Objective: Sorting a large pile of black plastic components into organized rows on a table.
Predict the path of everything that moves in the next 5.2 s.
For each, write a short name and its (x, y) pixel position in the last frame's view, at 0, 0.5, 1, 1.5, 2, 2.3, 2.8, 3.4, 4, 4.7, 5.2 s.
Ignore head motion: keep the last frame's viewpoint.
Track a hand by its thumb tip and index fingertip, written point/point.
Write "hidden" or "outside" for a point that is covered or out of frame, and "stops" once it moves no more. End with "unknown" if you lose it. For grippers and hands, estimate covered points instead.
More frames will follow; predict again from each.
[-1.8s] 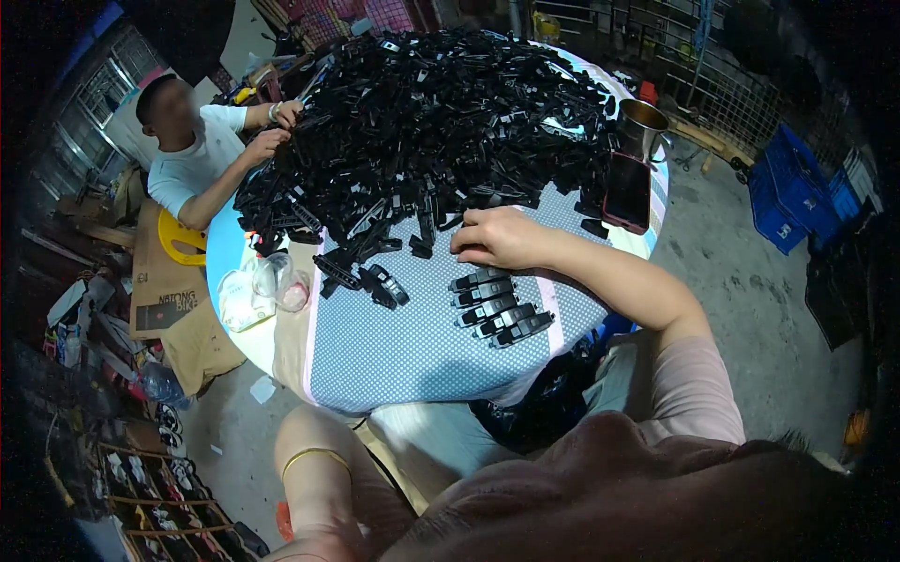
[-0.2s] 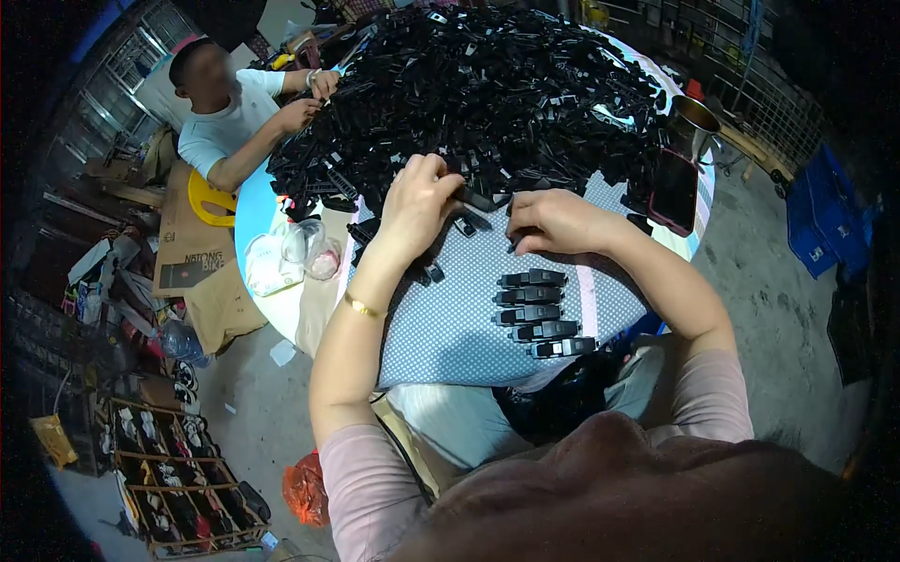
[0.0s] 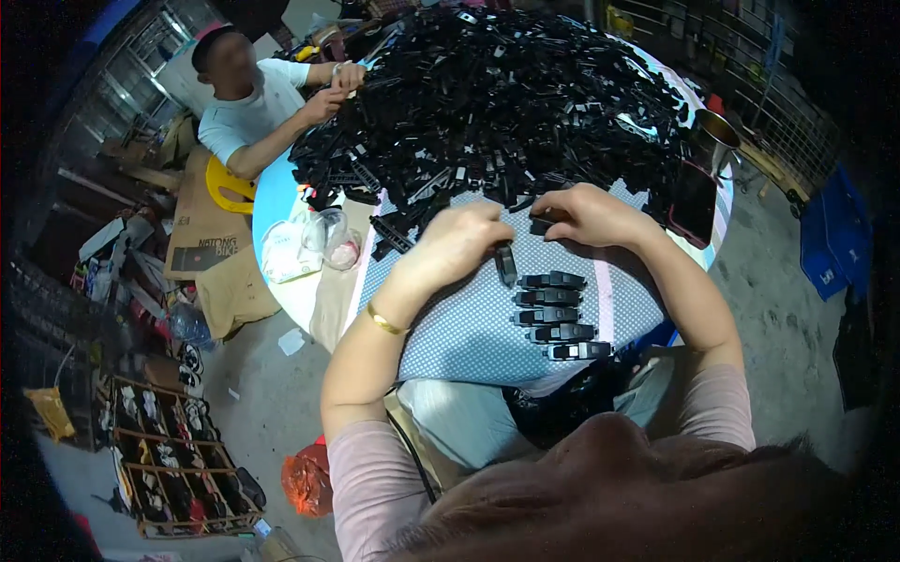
black plastic buckle: (505, 263) (529, 245) (518, 238) (522, 237) (520, 237) (522, 235) (522, 238) (529, 252) (538, 276) stops
black plastic buckle: hidden hidden hidden hidden hidden hidden hidden hidden (459, 170) (518, 235) (516, 237)
left hand: (490, 247)/(504, 237) (529, 264)/(532, 236) (512, 254)/(503, 236) (508, 250)/(499, 235) (514, 250)/(508, 235) (516, 249)/(507, 235) (513, 254)/(502, 235) (514, 258)/(503, 238) (456, 190)/(450, 176) (504, 251)/(496, 232) (507, 256)/(497, 238)
right hand: (546, 235)/(535, 211) (555, 225)/(550, 205) (538, 248)/(527, 229) (551, 241)/(548, 226) (529, 254)/(524, 229) (530, 249)/(528, 225) (542, 240)/(534, 217) (538, 265)/(531, 247) (545, 224)/(529, 205) (546, 237)/(538, 215) (529, 247)/(525, 226)

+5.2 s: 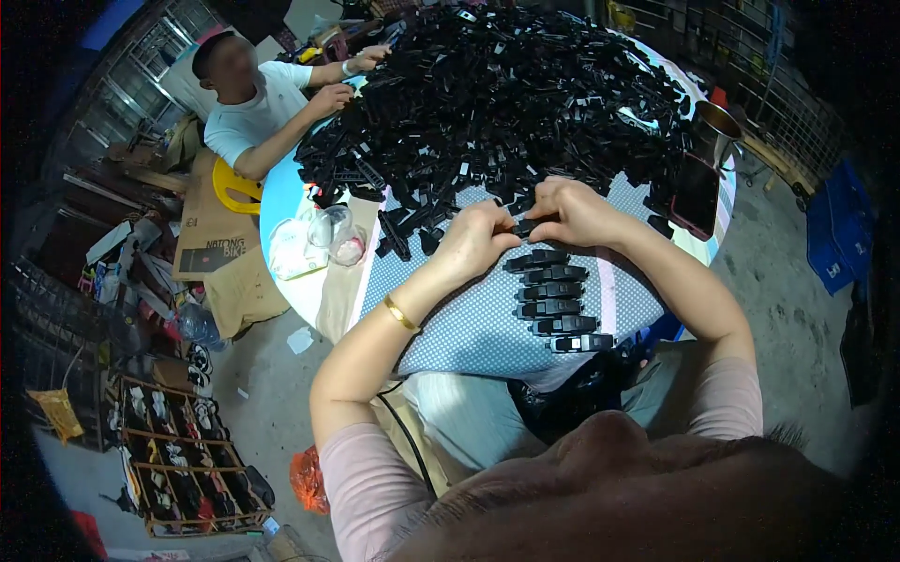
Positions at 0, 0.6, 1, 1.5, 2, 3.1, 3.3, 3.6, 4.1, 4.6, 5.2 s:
black plastic buckle: (523, 228) (549, 259) stops
black plastic buckle: hidden hidden hidden (459, 157) (536, 214) (533, 225) (531, 225) (530, 229) (548, 251) stops
black plastic buckle: hidden hidden hidden hidden hidden hidden hidden hidden (484, 218) (509, 232) (529, 222)
left hand: (515, 248)/(505, 230) (492, 214)/(459, 171) (454, 180)/(451, 150) (459, 182)/(447, 140) (524, 227)/(525, 213) (520, 241)/(508, 227) (519, 239)/(508, 228) (526, 246)/(516, 232) (475, 230)/(474, 209) (505, 226)/(499, 217) (522, 234)/(521, 216)
right hand: (537, 239)/(533, 218) (536, 216)/(523, 197) (536, 218)/(532, 207) (530, 246)/(521, 238) (558, 221)/(550, 202) (561, 231)/(555, 212) (554, 233)/(549, 212) (544, 241)/(547, 224) (546, 200)/(538, 185) (529, 202)/(533, 185) (531, 206)/(524, 181)

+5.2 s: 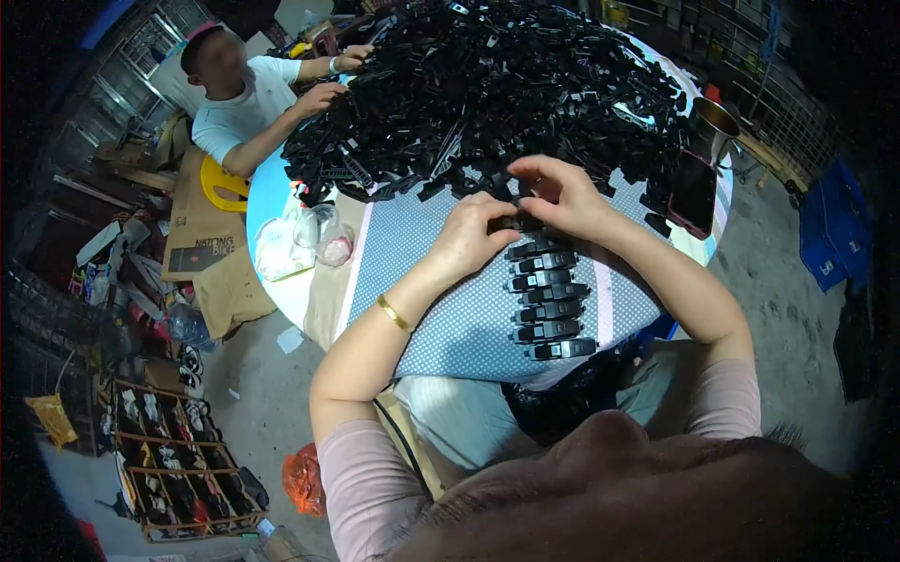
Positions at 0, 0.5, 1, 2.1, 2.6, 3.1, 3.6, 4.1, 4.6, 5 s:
black plastic buckle: (517, 222) (520, 225) (519, 226) (525, 253) stops
black plastic buckle: hidden hidden hidden (437, 152) (517, 213) (520, 223) (533, 231) (525, 240) stops
black plastic buckle: hidden hidden hidden hidden hidden hidden hidden (439, 178) (519, 215) (514, 221)
left hand: (510, 235)/(508, 216) (506, 239)/(497, 221) (513, 239)/(504, 225) (444, 173)/(435, 154) (503, 231)/(502, 212) (501, 234)/(493, 219) (507, 227)/(500, 216) (441, 176)/(430, 170) (505, 226)/(504, 211) (519, 238)/(519, 222)
right hand: (519, 205)/(512, 179) (543, 226)/(538, 205) (533, 235)/(530, 215) (538, 209)/(533, 198) (552, 209)/(545, 191) (546, 222)/(541, 206) (541, 210)/(542, 194) (581, 201)/(566, 181) (567, 200)/(563, 194) (575, 201)/(570, 192)

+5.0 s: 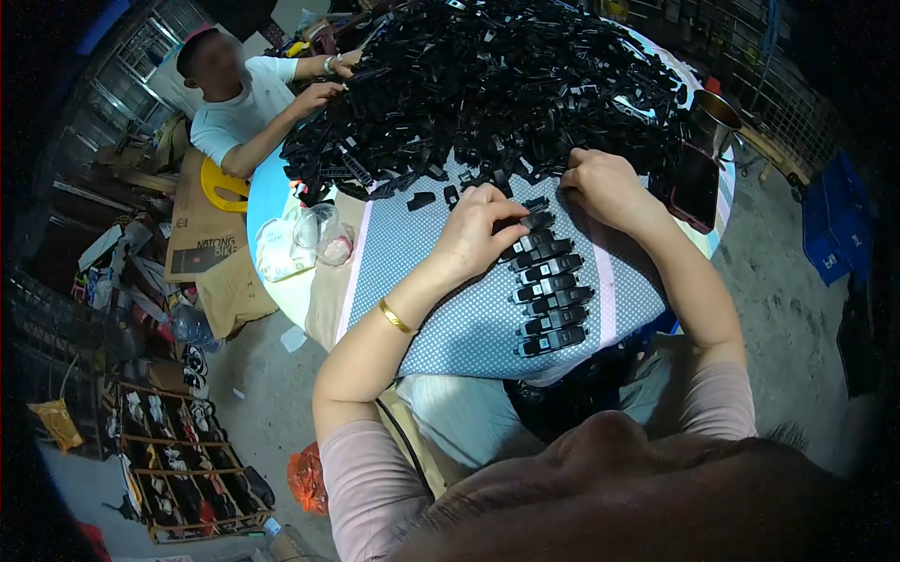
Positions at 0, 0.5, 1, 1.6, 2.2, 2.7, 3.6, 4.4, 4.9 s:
black plastic buckle: (515, 216) (523, 215) (507, 205) (523, 208) (548, 226) (525, 236) stops
black plastic buckle: hidden hidden hidden hidden hidden (464, 164) (525, 208) (506, 181) (500, 180)
left hand: (520, 233)/(520, 217) (510, 227)/(513, 209) (503, 214)/(497, 196) (501, 219)/(494, 207) (506, 230)/(500, 221) (460, 163)/(459, 152) (494, 197)/(502, 198) (508, 201)/(513, 179) (507, 198)/(494, 161)
right hand: (576, 195)/(571, 186) (559, 180)/(563, 174) (535, 198)/(526, 177) (543, 208)/(537, 190) (537, 197)/(540, 184) (561, 182)/(557, 160) (570, 191)/(569, 175) (525, 206)/(512, 188) (535, 194)/(523, 173)

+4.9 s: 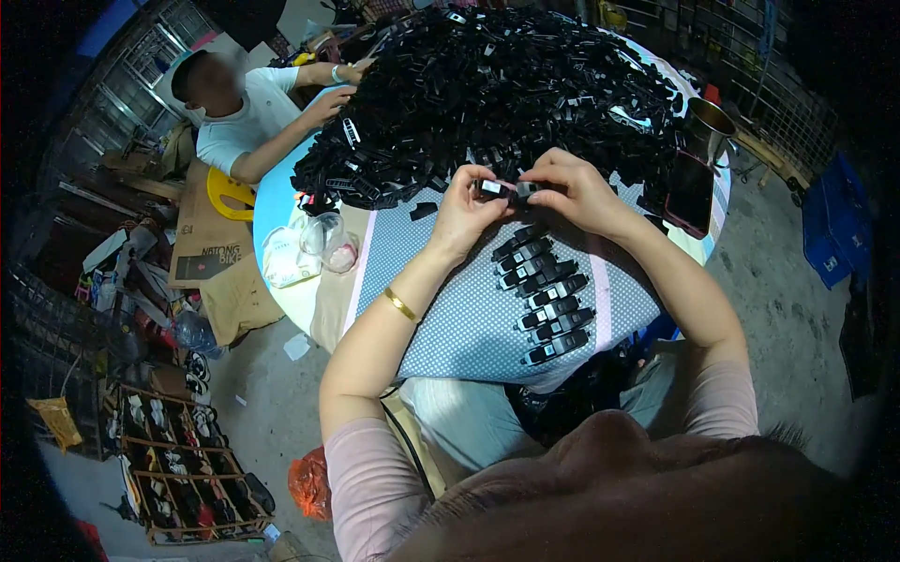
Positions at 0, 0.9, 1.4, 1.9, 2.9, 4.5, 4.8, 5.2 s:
black plastic buckle: (499, 190) (519, 218) (522, 217) (521, 220) (544, 235) (554, 241) stops
left hand: (506, 207)/(494, 172) (509, 230)/(501, 216) (508, 230)/(500, 216) (513, 230)/(509, 217) (515, 250)/(531, 233) (495, 227)/(504, 204) (515, 227)/(504, 210) (505, 227)/(497, 214)
right hand: (533, 203)/(521, 182) (541, 212)/(533, 197) (552, 209)/(545, 193) (536, 228)/(535, 211) (531, 185)/(522, 172) (553, 220)/(547, 203) (545, 208)/(541, 192) (547, 210)/(537, 192)

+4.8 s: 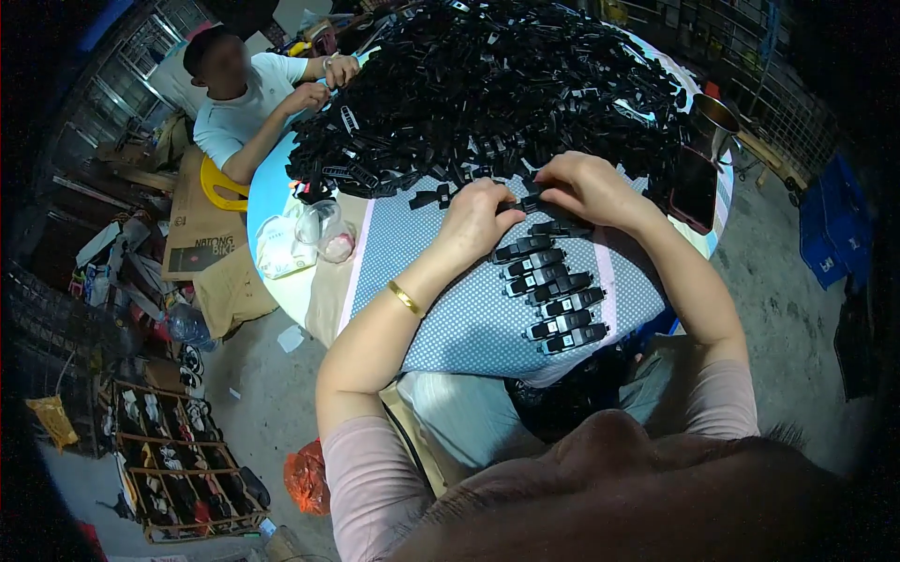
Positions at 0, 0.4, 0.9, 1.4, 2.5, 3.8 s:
black plastic buckle: (523, 205) (524, 208) (538, 238) stops
left hand: (516, 218)/(505, 201) (506, 218)/(497, 205) (510, 191)/(501, 174) (436, 147)/(435, 139) (510, 221)/(498, 200) (516, 232)/(509, 216)
right hand: (547, 200)/(544, 183) (548, 201)/(539, 183) (535, 200)/(529, 183) (536, 190)/(529, 182) (539, 209)/(534, 190) (539, 227)/(535, 207)

